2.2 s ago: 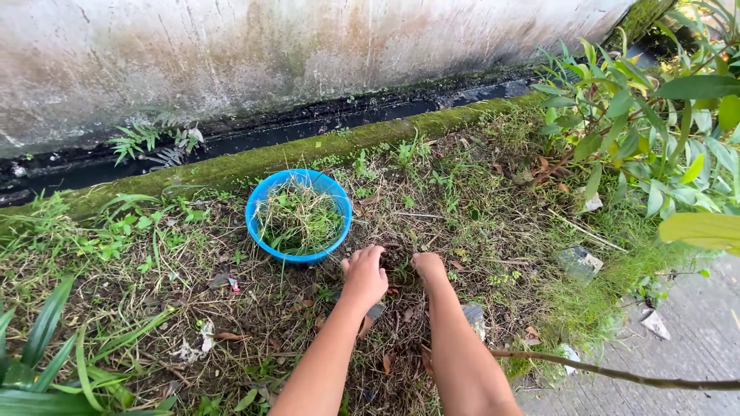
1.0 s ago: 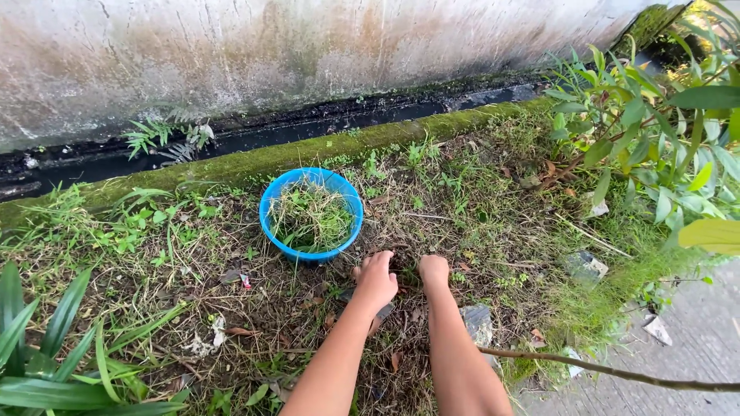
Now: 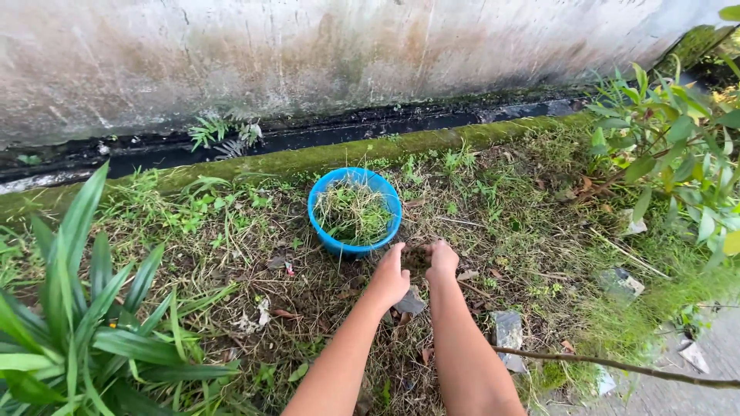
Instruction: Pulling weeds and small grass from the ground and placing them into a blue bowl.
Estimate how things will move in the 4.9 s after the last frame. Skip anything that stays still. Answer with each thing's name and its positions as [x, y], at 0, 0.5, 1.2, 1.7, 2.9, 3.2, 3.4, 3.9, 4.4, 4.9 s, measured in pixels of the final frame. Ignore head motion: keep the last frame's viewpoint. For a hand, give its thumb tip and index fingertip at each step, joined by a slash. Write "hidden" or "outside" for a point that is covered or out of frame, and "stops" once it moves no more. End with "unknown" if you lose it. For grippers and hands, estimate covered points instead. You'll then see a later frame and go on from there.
clump of weeds with soil: [417, 255] [408, 251] [365, 202] [348, 204] hidden hidden hidden hidden hidden hidden
left hand: [407, 271]/[401, 242] [394, 269]/[391, 242] [356, 217]/[359, 222] [330, 231]/[327, 208] [327, 264]/[326, 271] [338, 252]/[338, 238] [330, 267]/[328, 250] [344, 266]/[336, 255] [396, 267]/[401, 237] [385, 266]/[377, 252]
right hand: [435, 242]/[431, 243] [427, 235]/[425, 236] [368, 173]/[365, 185] [356, 169]/[347, 171] [333, 261]/[323, 240] [334, 267]/[324, 259] [354, 250]/[334, 252] [380, 215]/[373, 202] [396, 248]/[395, 244] [388, 249]/[399, 259]

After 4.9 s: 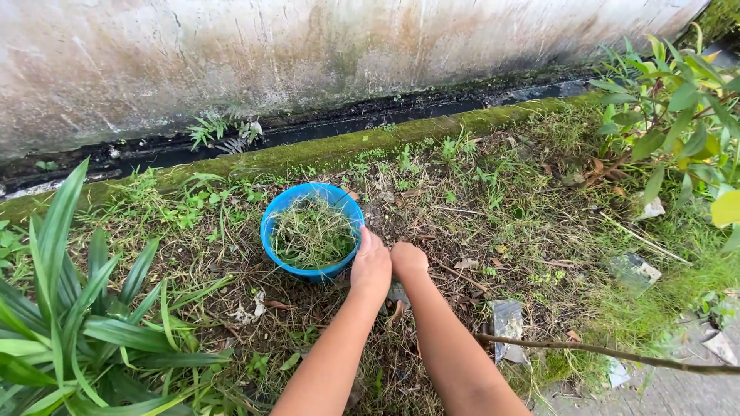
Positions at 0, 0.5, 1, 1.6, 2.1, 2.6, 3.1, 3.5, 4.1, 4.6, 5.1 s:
blue plastic bowl: [312, 230] [312, 230] [312, 230] [312, 230] [312, 230] [312, 230] [312, 230] [293, 248] [253, 252] stops
handful of weeds and dry grass: hidden [381, 253] [393, 250] [378, 215] [323, 219] [307, 217] hidden hidden hidden hidden hidden
left hand: [379, 262]/[371, 248] [379, 266]/[374, 263] [405, 248]/[400, 260] [374, 194]/[379, 193] [307, 213]/[316, 205] [303, 241]/[296, 220] [313, 275]/[310, 266] [307, 270]/[306, 258] [306, 262]/[301, 252] [306, 239]/[305, 229] [339, 286]/[339, 281]
right hand: [387, 244]/[399, 254] [380, 268]/[390, 268] [380, 253]/[379, 258] [372, 178]/[368, 192] [325, 199]/[317, 206] [316, 243]/[315, 221] [318, 247]/[310, 227] [365, 214]/[375, 201] [315, 235]/[313, 215] [364, 214]/[359, 206] [364, 286]/[368, 270]

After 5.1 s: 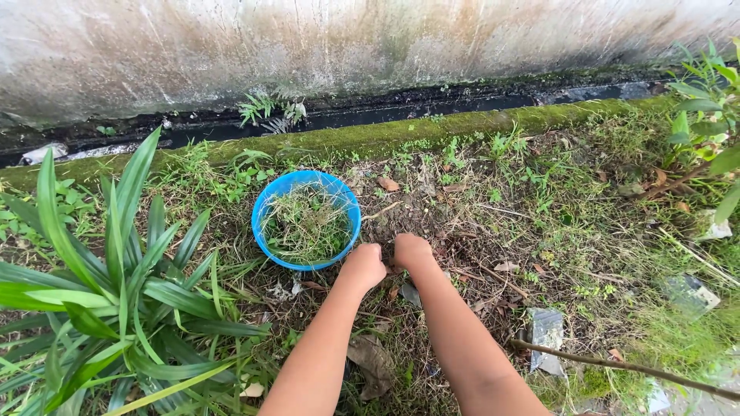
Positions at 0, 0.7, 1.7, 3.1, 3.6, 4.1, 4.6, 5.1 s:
small tuft of thin grass: hidden hidden hidden [390, 234] [391, 180] [358, 183] [325, 201] hidden
left hand: [378, 266]/[377, 262] [379, 262]/[379, 260] [374, 240]/[370, 228] [358, 219]/[352, 200] [399, 246]/[395, 227] [361, 200]/[333, 173] [316, 212]/[314, 193] [253, 199]/[253, 196]
right hand: [399, 270]/[404, 255] [391, 259]/[394, 257] [375, 179]/[377, 178] [393, 235]/[392, 236] [400, 169]/[397, 175] [357, 161]/[353, 165] [345, 205]/[329, 172] [333, 223]/[321, 220]

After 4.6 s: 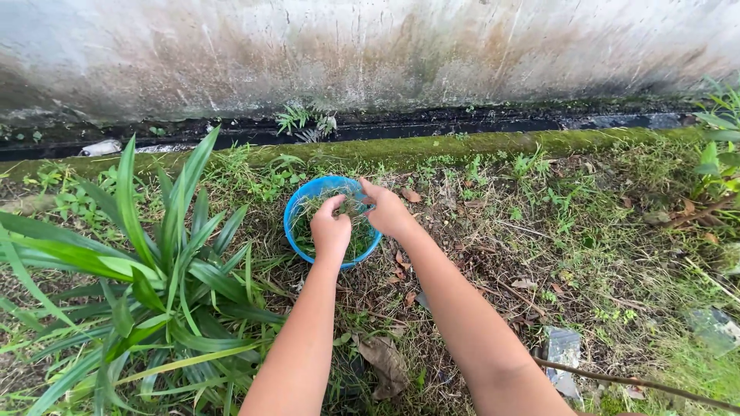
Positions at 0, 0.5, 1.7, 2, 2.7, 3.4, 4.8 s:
clump of green grass: hidden hidden [209, 151] [209, 151] [227, 158] [217, 176] [297, 209]
left hand: [343, 214]/[342, 196] [285, 198]/[285, 195] [252, 217]/[217, 191] [259, 217]/[235, 189] [255, 211]/[225, 181] [256, 206]/[255, 194] [309, 213]/[299, 197]
right hand: [371, 210]/[358, 178] [357, 226]/[346, 223] [262, 186]/[274, 143] [247, 174]/[258, 133] [269, 174]/[264, 175] [280, 194]/[278, 198] [352, 212]/[340, 188]

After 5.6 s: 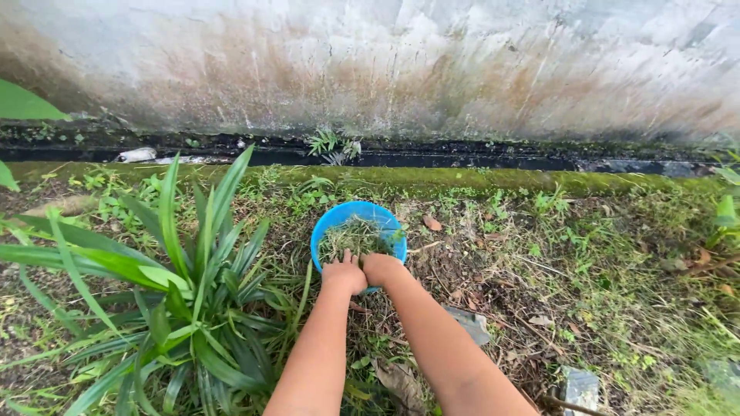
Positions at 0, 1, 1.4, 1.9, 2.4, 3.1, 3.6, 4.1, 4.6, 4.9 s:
blue plastic bowl: [358, 246] [358, 246] [379, 249] [404, 235] stops
bunch of leafy weeds and grass: hidden hidden hidden hidden hidden hidden hidden [292, 218] [307, 217] [305, 208]
left hand: [360, 277]/[354, 253] [332, 258]/[313, 234] [347, 255]/[328, 233] [331, 247]/[329, 232] [275, 261]/[240, 224] [280, 263]/[237, 230] stops
right hand: [366, 273]/[366, 267] [384, 247]/[380, 225] [384, 262]/[376, 245] [375, 254]/[373, 236] [320, 242]/[305, 228] [329, 216]/[328, 199] [331, 219]/[332, 218] [301, 224]/[295, 223] [309, 215]/[308, 219] [299, 217]/[308, 201]

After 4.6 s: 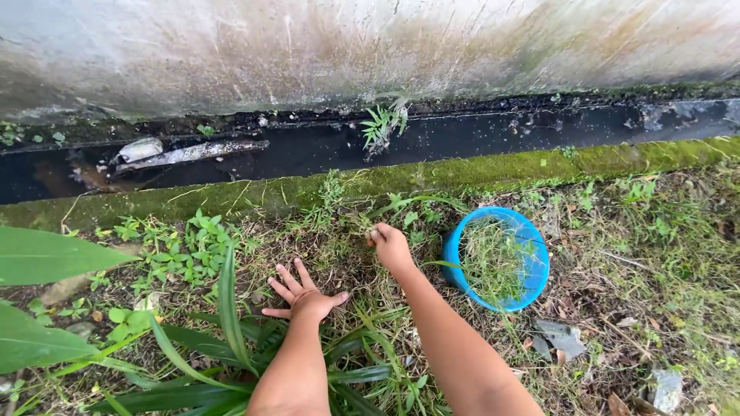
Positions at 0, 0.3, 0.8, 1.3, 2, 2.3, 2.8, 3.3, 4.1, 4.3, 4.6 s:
bunch of leafy weeds and grass: [370, 235] [367, 225] [345, 220] [369, 235] [406, 206] [393, 207] [404, 199] [407, 218] [331, 255] [320, 262] [322, 259]
right hand: [372, 232]/[370, 236] [363, 238]/[369, 216] [349, 222]/[345, 219] [367, 238]/[363, 239] [394, 222]/[428, 200] [389, 214]/[400, 200] [400, 214]/[397, 205] [403, 230]/[398, 232] [337, 268]/[332, 235] [334, 267]/[318, 246] [335, 264]/[326, 261]

